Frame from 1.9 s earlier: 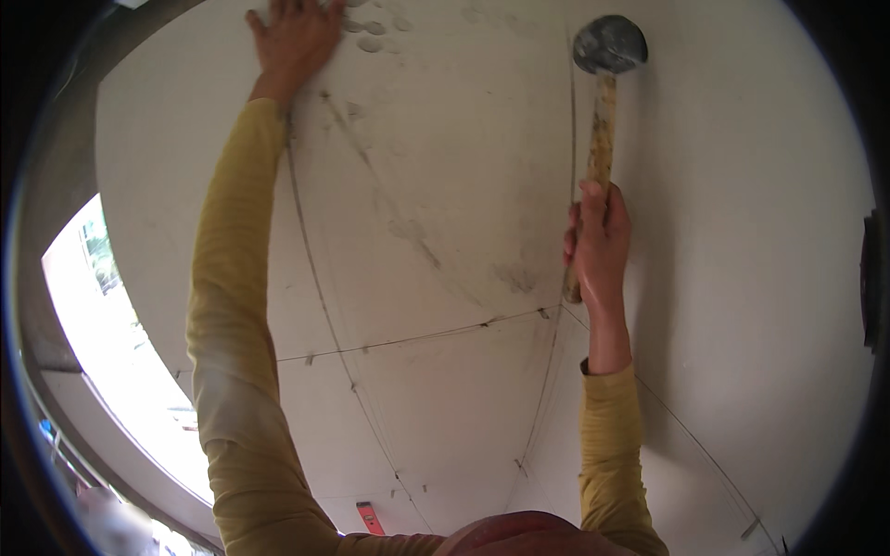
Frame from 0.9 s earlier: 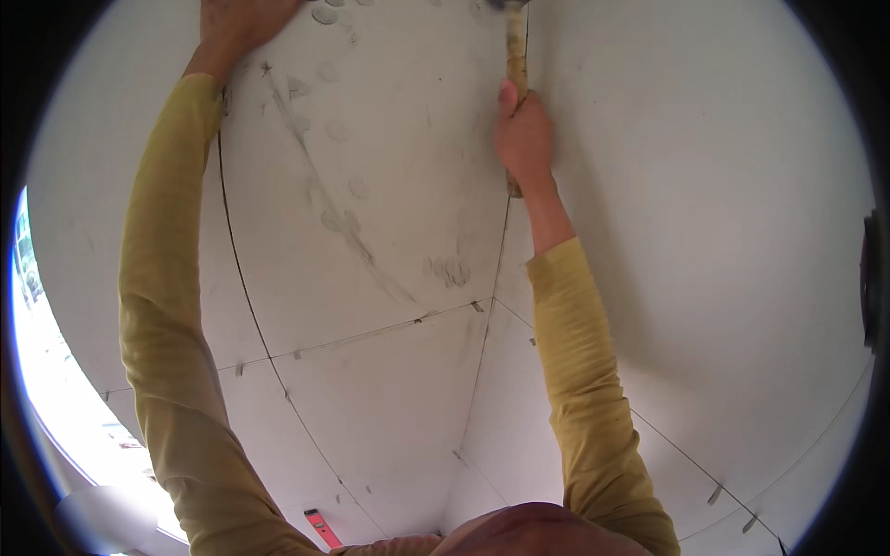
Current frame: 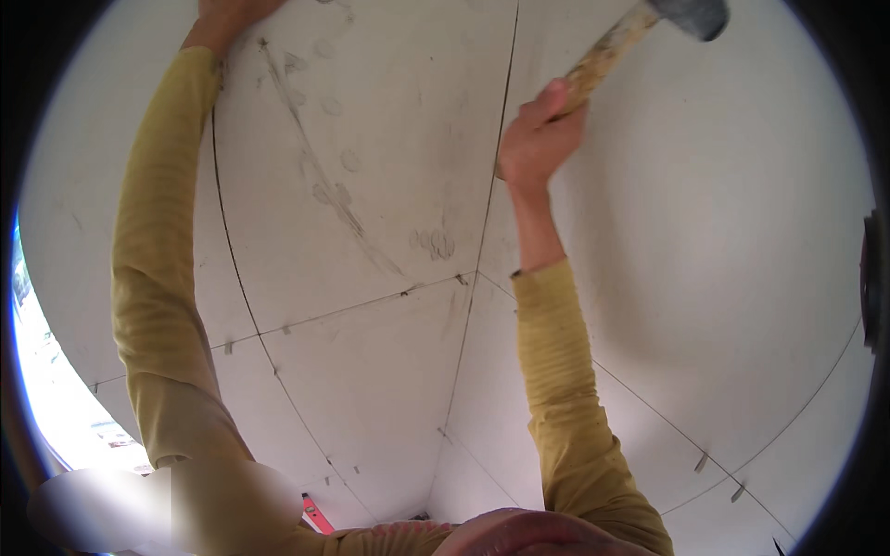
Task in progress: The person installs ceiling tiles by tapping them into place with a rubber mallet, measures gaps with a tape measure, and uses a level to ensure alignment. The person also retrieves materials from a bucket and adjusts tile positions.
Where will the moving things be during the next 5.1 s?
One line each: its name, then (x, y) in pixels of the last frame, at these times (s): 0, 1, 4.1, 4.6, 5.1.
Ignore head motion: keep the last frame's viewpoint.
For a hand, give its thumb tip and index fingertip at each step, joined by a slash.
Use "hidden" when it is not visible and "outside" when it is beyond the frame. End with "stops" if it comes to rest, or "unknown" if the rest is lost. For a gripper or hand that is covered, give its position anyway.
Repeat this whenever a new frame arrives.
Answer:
rubber mallet with wooden handle: (612, 50) (561, 31) (494, 210) (595, 114) (562, 37)
right hand: (535, 80)/(531, 98) (517, 50)/(522, 71) (486, 255)/(484, 269) (513, 141)/(512, 159) (522, 60)/(519, 87)

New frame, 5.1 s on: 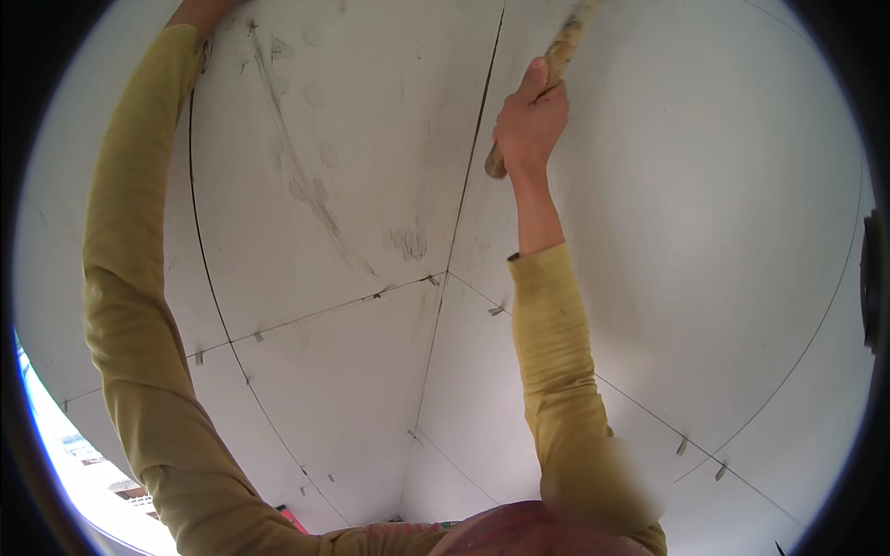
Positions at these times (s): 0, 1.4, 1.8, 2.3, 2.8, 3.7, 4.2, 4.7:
rubber mallet with wooden handle: (563, 47) (503, 60) (525, 51) (533, 113) (488, 52) (595, 90) (542, 107) (542, 46)
right hand: (522, 67)/(515, 92) (503, 84)/(513, 107) (497, 80)/(496, 106) (498, 161)/(493, 182) (474, 90)/(467, 118) (527, 116)/(509, 135) (498, 133)/(483, 156) (503, 58)/(493, 89)

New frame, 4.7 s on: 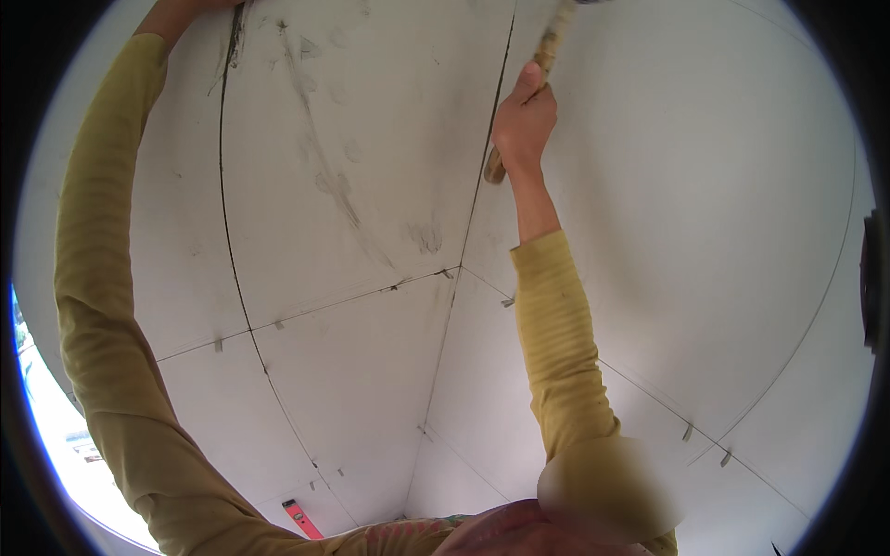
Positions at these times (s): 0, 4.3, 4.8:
rubber mallet with wooden handle: (549, 49) (518, 140) (516, 28)
right hand: (513, 61)/(503, 90) (497, 173)/(486, 199) (502, 58)/(495, 93)

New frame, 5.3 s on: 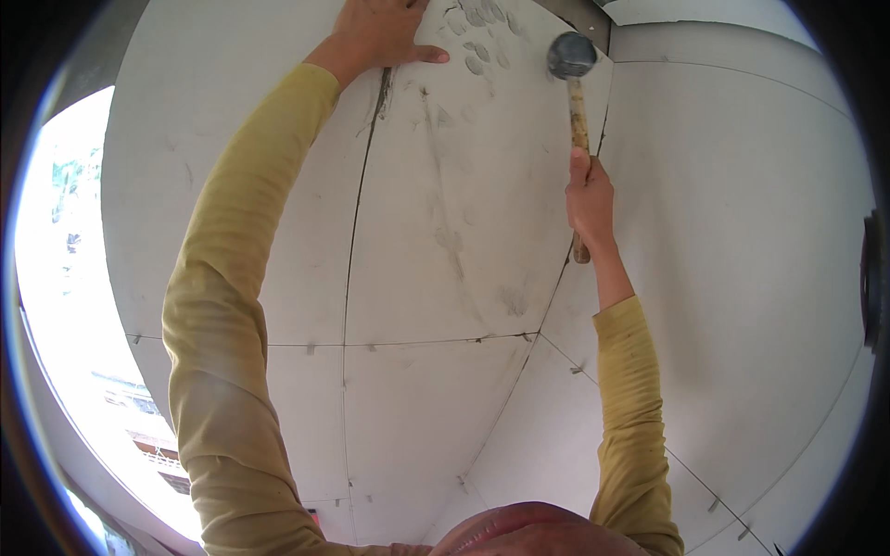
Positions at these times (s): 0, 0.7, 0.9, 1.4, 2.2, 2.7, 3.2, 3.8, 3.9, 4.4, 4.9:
rubber mallet with wooden handle: (577, 120) (529, 46) (567, 18) (523, 19) (553, 86) (579, 63) (540, 73) (543, 94) (578, 84) (534, 87) (526, 186)
left hand: (444, 58)/outside (441, 51)/outside (439, 50)/outside (432, 52)/outside (418, 97)/(408, 18) (424, 93)/(415, 15) (418, 91)/(409, 16) (408, 134)/(397, 56) (400, 134)/(388, 58) (416, 133)/(405, 56) (393, 184)/(377, 118)
right hand: (580, 147)/(576, 175) (532, 50)/(546, 70) (553, 24)/(548, 49) (519, 23)/(523, 68) (546, 109)/(543, 139) (552, 87)/(549, 102) (536, 108)/(541, 141) (536, 126)/(549, 153) (559, 117)/(552, 138) (531, 116)/(544, 147) (530, 231)/(539, 254)

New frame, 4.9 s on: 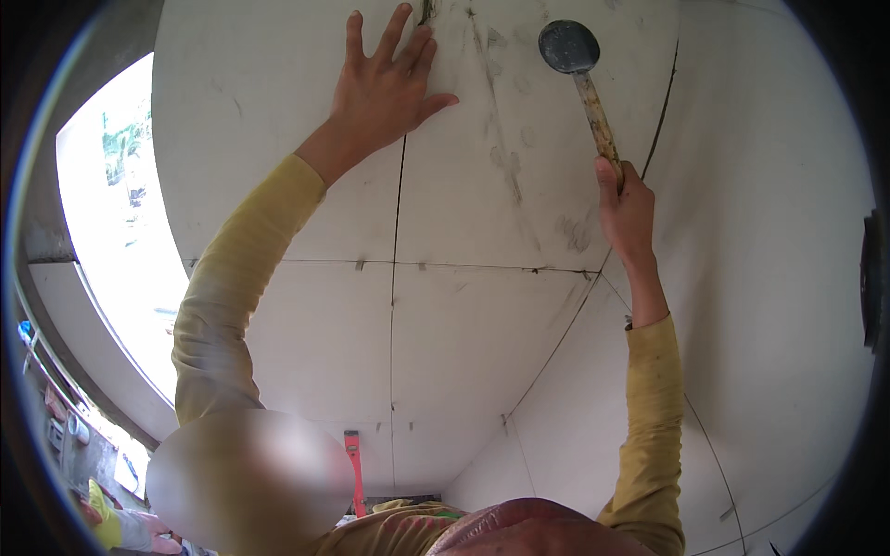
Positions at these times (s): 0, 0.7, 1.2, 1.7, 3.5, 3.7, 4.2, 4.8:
rubber mallet with wooden handle: (594, 114) (610, 75) (600, 67) (666, 99) (585, 172) (573, 139) (491, 230) (469, 222)
left hand: (451, 105)/(430, 42) (453, 110)/(433, 43) (443, 130)/(430, 80) (455, 150)/(428, 92) (412, 114)/(423, 66) (429, 88)/(400, 24) (421, 83)/(365, 4) (430, 86)/(367, 3)
right hand: (597, 160)/(608, 188) (578, 102)/(595, 116) (593, 105)/(604, 135) (617, 137)/(607, 135) (576, 201)/(588, 217) (565, 170)/(580, 184) (490, 258)/(473, 290) (470, 262)/(453, 286)

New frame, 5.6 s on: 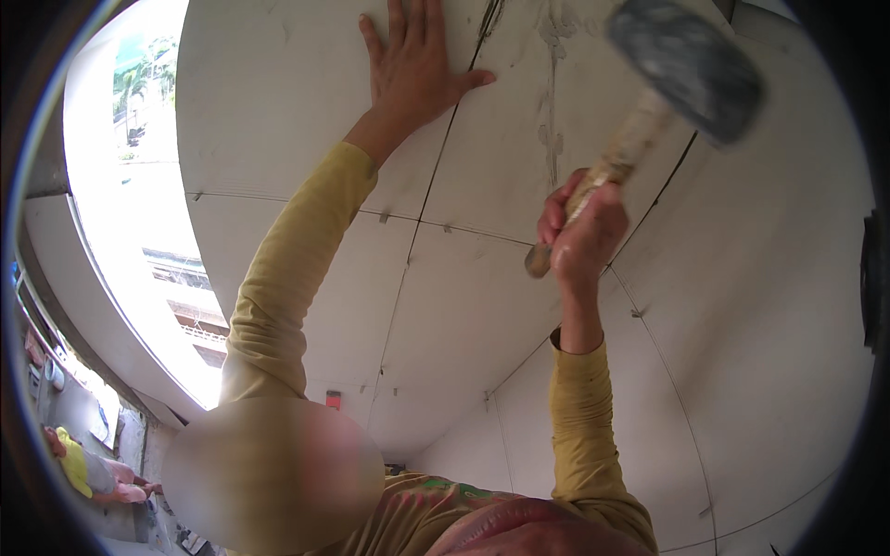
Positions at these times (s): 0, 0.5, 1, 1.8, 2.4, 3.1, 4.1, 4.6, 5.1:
rubber mallet with wooden handle: (634, 139) (732, 122) (608, 95) (650, 70) (655, 64) outside outside outside outside
right hand: (625, 184)/(569, 199) (719, 150)/(634, 129) (603, 120)/(605, 151) (640, 92)/(643, 123) (649, 92)/(650, 130) (672, 3)/(663, 36) outside/(670, 23) outside/(679, 10) outside/(672, 27)

